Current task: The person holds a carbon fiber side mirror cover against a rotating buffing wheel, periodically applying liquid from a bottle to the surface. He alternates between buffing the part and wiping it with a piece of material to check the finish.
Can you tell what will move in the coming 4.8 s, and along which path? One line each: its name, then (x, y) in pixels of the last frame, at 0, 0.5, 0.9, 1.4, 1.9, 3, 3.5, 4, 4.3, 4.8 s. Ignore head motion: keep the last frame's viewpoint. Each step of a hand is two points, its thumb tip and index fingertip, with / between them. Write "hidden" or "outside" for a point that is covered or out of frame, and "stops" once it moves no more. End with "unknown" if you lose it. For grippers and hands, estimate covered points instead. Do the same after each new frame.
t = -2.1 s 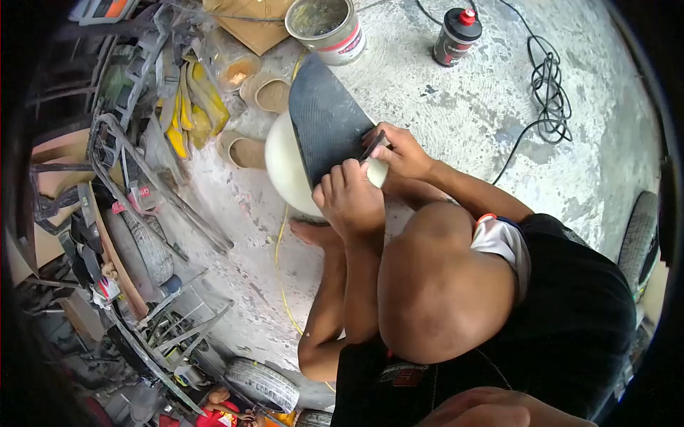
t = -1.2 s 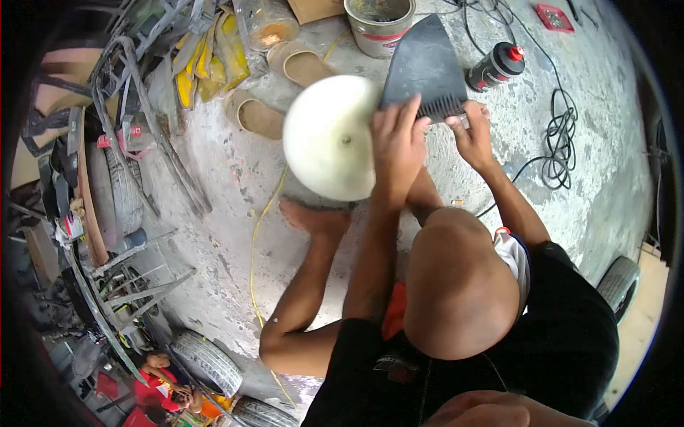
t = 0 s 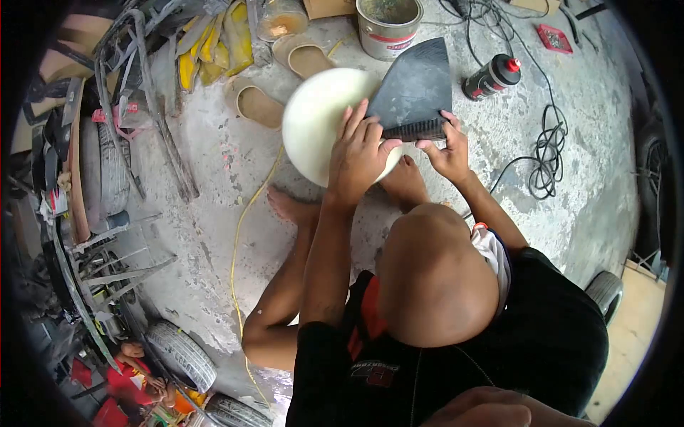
carbon fiber side mirror cover: (415, 94) (418, 95) (406, 96) (403, 95) (431, 106) (420, 94) (382, 92) (366, 106) (358, 108) (405, 113)
left hand: (399, 147)/(382, 120) (404, 139)/(380, 129) (396, 143)/(371, 137) (396, 141)/(375, 140) (408, 171)/(400, 169) (417, 146)/(398, 127) (394, 140)/(379, 143) (385, 156)/(373, 157) (377, 153)/(367, 160) (423, 150)/(414, 153)
right hand: (414, 148)/(428, 131) (423, 143)/(442, 125) (417, 143)/(432, 120) (416, 134)/(432, 106) (471, 167)/(477, 114) (444, 142)/(451, 114) (403, 142)/(417, 123) (391, 151)/(396, 135) (382, 155)/(384, 137) (423, 157)/(421, 138)

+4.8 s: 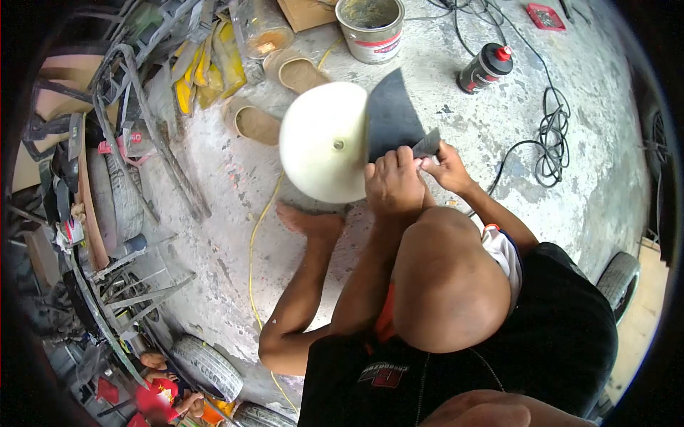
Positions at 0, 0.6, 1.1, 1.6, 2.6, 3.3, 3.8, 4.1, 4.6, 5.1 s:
carbon fiber side mirror cover: (395, 121) (370, 103) (474, 81) (458, 95) (369, 133) (294, 106) (329, 121) (358, 113) (366, 129) (392, 118)
left hand: (416, 157)/(407, 161) (376, 152)/(359, 150) (308, 215)/(300, 208) (333, 207)/(321, 200) (419, 177)/(409, 189) (219, 169)/(235, 147) (343, 167)/(340, 171) (394, 169)/(379, 177) (402, 181)/(391, 185) (383, 157)/(384, 172)
right hand: (419, 162)/(416, 143) (391, 149)/(407, 126) (525, 110)/(491, 99) (500, 104)/(458, 93) (408, 95)/(411, 120) (482, 97)/(466, 84) (455, 109)/(446, 75) (393, 119)/(394, 122) (384, 134)/(409, 137) (489, 92)/(464, 78)

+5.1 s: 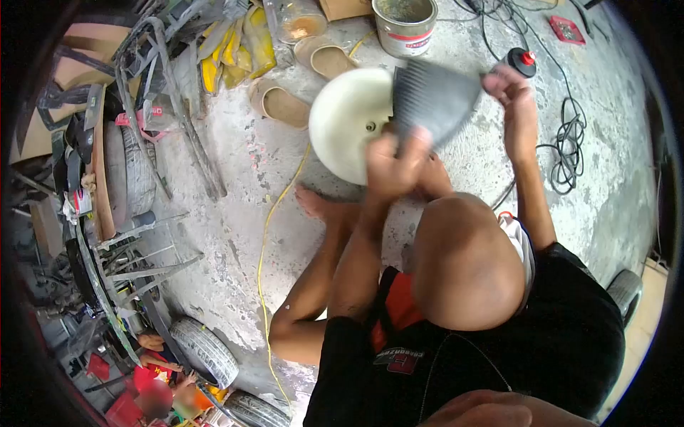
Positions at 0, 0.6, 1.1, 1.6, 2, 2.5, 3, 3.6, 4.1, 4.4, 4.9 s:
carbon fiber side mirror cover: (432, 100) (364, 102) (407, 102) (402, 85) (405, 92) (202, 267) (236, 292) (245, 294) stops
left hand: (421, 135)/(420, 151) (311, 156)/(319, 129) (435, 163)/(417, 162) (428, 142)/(412, 136) (432, 147)/(417, 144) (200, 285)/(221, 289) (217, 317)/(224, 305) (226, 317)/(232, 304) stops
right hand: (518, 87)/(495, 74) (472, 121)/(459, 94) (470, 115)/(449, 70) (430, 112)/(442, 101) (453, 117)/(456, 81) (445, 179)/(437, 177) (408, 165)/(402, 156) (398, 161)/(390, 152) stops

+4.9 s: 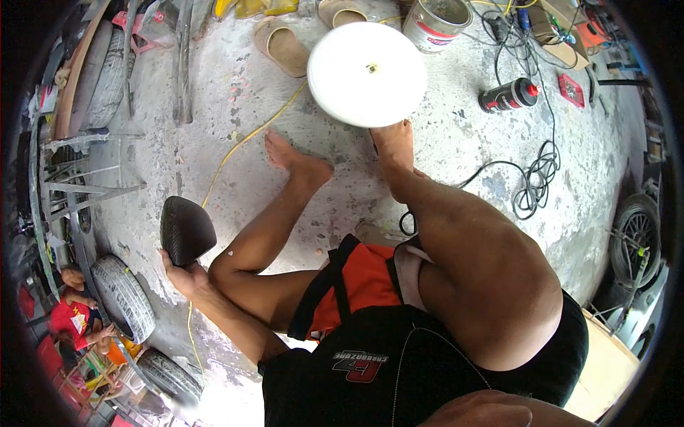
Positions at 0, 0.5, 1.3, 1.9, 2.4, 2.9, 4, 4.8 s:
carbon fiber side mirror cover: (187, 230) (187, 229) (187, 230) (178, 220) (447, 69) (434, 76) (439, 56) (405, 50)
left hand: (160, 251)/(167, 237) (159, 250)/(168, 236) (159, 252)/(168, 238) (160, 239)/(171, 228) (458, 139)/(443, 124) (442, 130)/(425, 123) (428, 90)/(412, 79) (400, 82)/(383, 77)
right hand: (388, 132)/(383, 120) (385, 133)/(382, 123) (386, 132)/(381, 123) (452, 178)/(449, 165) (501, 83)/(470, 59) (469, 93)/(466, 101) (445, 89)/(455, 78) (412, 87)/(422, 70)

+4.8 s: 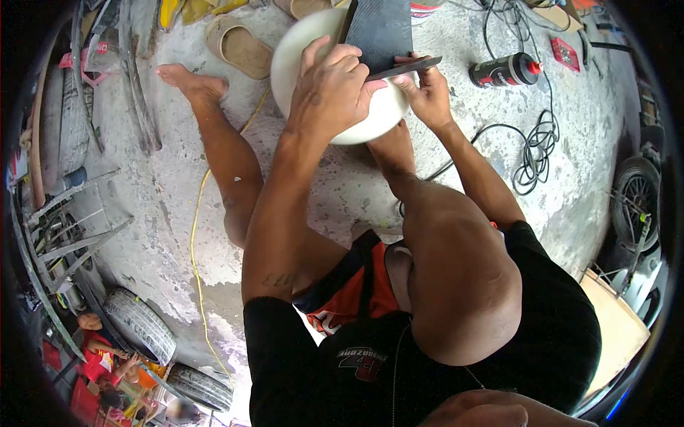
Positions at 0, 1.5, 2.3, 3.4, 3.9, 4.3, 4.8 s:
carbon fiber side mirror cover: (382, 37) (539, 137) (543, 115) (512, 99) (452, 113) (420, 86) (425, 89)
left hand: (379, 83)/(358, 79) (395, 118)/(375, 75) (407, 154)/(415, 129) outside (469, 165)/(472, 78) (438, 145)/(414, 123) (442, 139)/(423, 123)
right hand: (394, 79)/(404, 56) (530, 169)/(540, 154) (574, 167)/(552, 135) (528, 140)/(506, 122) (503, 75)/(481, 92) (480, 60)/(460, 76) (464, 56)/(456, 75)

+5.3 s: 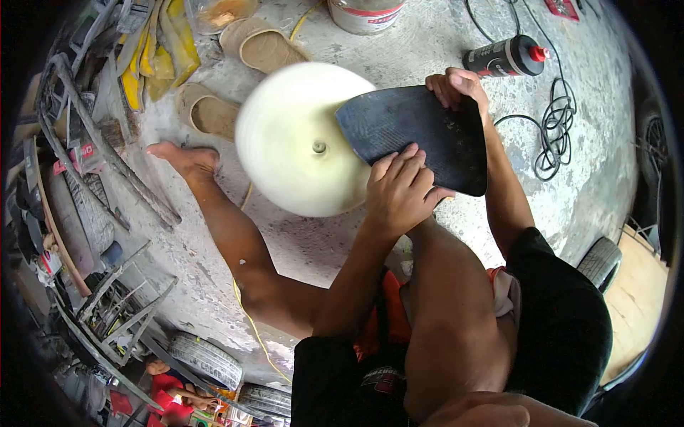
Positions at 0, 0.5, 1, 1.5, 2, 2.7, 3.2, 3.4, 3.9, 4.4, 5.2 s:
carbon fiber side mirror cover: (419, 133) (406, 138) (435, 128) (553, 134) (515, 107) (372, 130) (443, 121) (490, 139) (154, 340) (181, 346) (468, 284)
left hand: (453, 193)/(426, 176) (445, 193)/(416, 180) (460, 184)/(447, 169) (440, 203)/(440, 203) (442, 199)/(441, 196) (452, 191)/(424, 179) (497, 225)/(483, 170) (513, 238)/(502, 212) (154, 403)/(128, 378) (172, 398)/(153, 372) (284, 317)/(378, 262)
right hand: (454, 73)/(460, 97) (432, 71)/(440, 96) (450, 72)/(452, 97) (505, 100)/(507, 119) (477, 103)/(471, 99) (408, 78)/(419, 86) (494, 66)/(509, 96) (583, 56)/(549, 40) (503, 63)/(471, 51) (500, 51)/(485, 42) unknown

